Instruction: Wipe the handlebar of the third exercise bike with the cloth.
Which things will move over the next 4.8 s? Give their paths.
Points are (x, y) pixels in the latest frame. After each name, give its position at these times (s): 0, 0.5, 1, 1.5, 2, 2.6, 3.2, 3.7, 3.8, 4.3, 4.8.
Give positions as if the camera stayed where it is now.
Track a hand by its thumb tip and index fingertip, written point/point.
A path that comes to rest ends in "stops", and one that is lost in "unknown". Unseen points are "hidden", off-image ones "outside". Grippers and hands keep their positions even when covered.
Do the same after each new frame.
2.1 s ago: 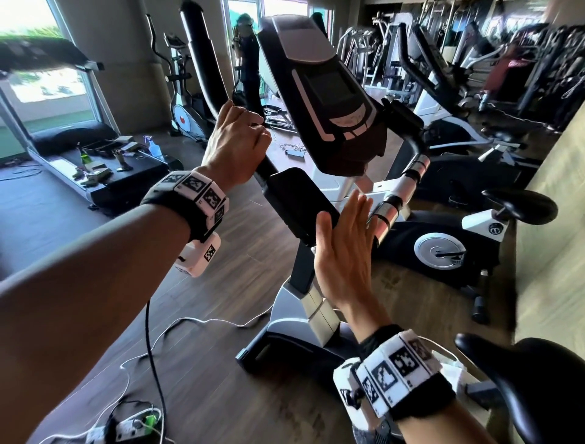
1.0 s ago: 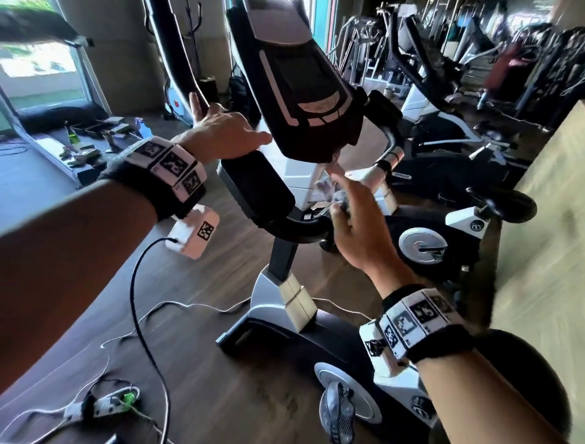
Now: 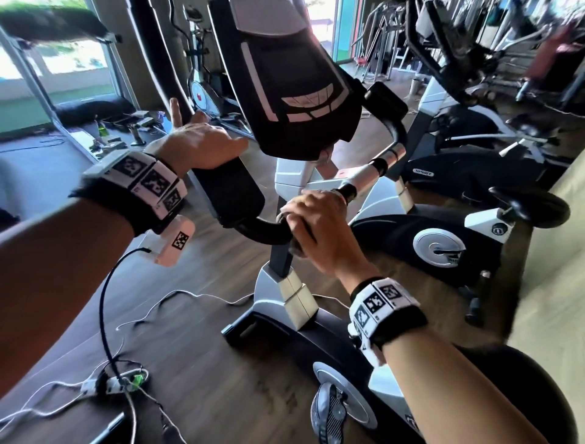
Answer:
grey cleaning cloth: (300, 218) (303, 208) (323, 200) (329, 198) (314, 204) (314, 196) hidden hidden hidden hidden hidden
right hand: (295, 211)/(288, 213) (307, 199)/(297, 211) (334, 196)/(318, 200) (331, 181)/(326, 194) (317, 187)/(321, 202) (289, 214)/(289, 225) (275, 204)/(275, 221) unknown

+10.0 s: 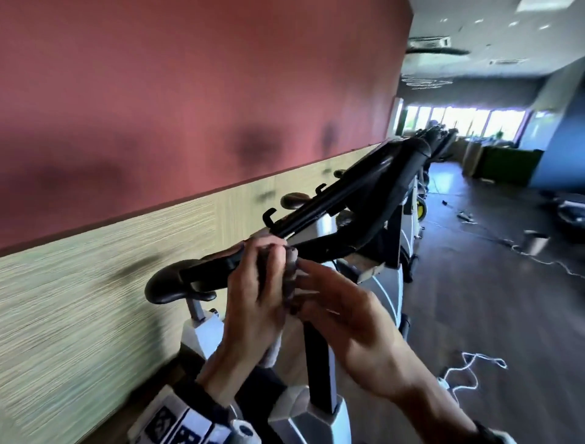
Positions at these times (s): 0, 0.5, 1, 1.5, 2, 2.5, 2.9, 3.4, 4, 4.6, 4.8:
grey cleaning cloth: (285, 284) (391, 145) (394, 161) (389, 171) (390, 182) (393, 169) (392, 184) (392, 184) (389, 178) stops
left hand: (277, 248)/(286, 248) (396, 144)/(399, 138) (391, 164)/(393, 156) (386, 190)/(376, 150) (390, 201)/(379, 150) (395, 181)/(384, 142) (394, 197)/(383, 154) (382, 186)/(386, 149) (379, 182)/(389, 159) (380, 183)/(388, 166) (379, 183)/(387, 168)
right hand: (312, 304)/(290, 273) (423, 139)/(400, 129) (426, 142)/(408, 128) (424, 144)/(406, 128) (431, 143)/(406, 130) (431, 146)/(406, 131) (432, 145)/(405, 134) (433, 138)/(406, 129) (430, 140)/(405, 134) stops

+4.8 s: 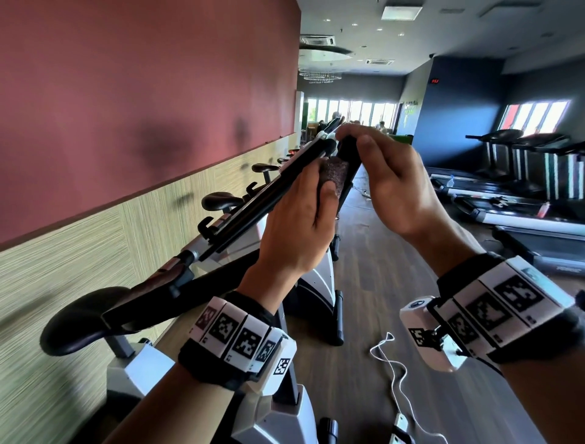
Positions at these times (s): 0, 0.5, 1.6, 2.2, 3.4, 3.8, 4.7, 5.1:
grey cleaning cloth: (332, 175) (333, 181) (344, 149) (351, 166) (318, 196) (364, 165) (341, 176) (351, 180)
left hand: (328, 182)/(328, 165) (331, 190)/(322, 156) (349, 158)/(335, 136) (347, 181)/(332, 138) (324, 193)/(306, 163) (371, 164)/(354, 129) (341, 171)/(341, 136) (351, 172)/(351, 140)
right hand: (368, 136)/(341, 134) (370, 139)/(341, 133) (371, 140)/(339, 131) (378, 142)/(345, 124) (319, 141)/(308, 146) (325, 145)/(306, 144) stops

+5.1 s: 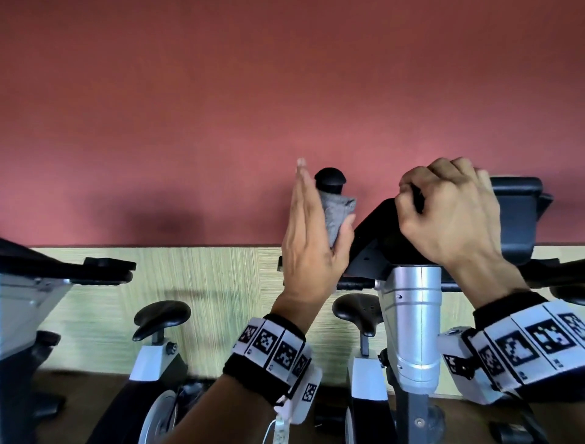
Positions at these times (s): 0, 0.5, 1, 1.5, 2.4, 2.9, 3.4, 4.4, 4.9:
grey cleaning cloth: (335, 215) (337, 208) (337, 204) (333, 214) (322, 254) (325, 252) (327, 263) (324, 271) (321, 273)
left hand: (347, 209)/(298, 171) (348, 199)/(304, 159) (348, 199)/(305, 161) (346, 210)/(304, 170) (337, 234)/(321, 214) (338, 233)/(328, 225) (341, 268)/(299, 238) (330, 267)/(300, 261) (327, 267)/(291, 264)
right hand: (409, 186)/(407, 185) (408, 188)/(409, 185) (410, 187)/(410, 185) (410, 189)/(412, 184) (421, 257)/(433, 215) (387, 329)/(382, 325) (383, 353)/(374, 320) (383, 353)/(376, 333) (388, 358)/(379, 335)

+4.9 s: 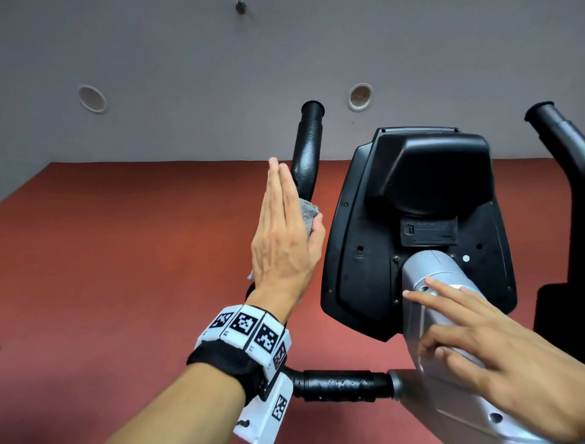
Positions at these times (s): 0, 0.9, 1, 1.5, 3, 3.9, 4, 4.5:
grey cleaning cloth: (307, 218) (294, 254) (285, 274) (283, 299) (264, 323) (261, 303) (260, 321) (265, 350)
left hand: (314, 214)/(276, 171) (304, 253)/(259, 214) (299, 273)/(254, 236) (288, 298)/(256, 266) (282, 315)/(252, 306) (267, 309)/(238, 284) (268, 326)/(237, 300) (278, 353)/(240, 329)

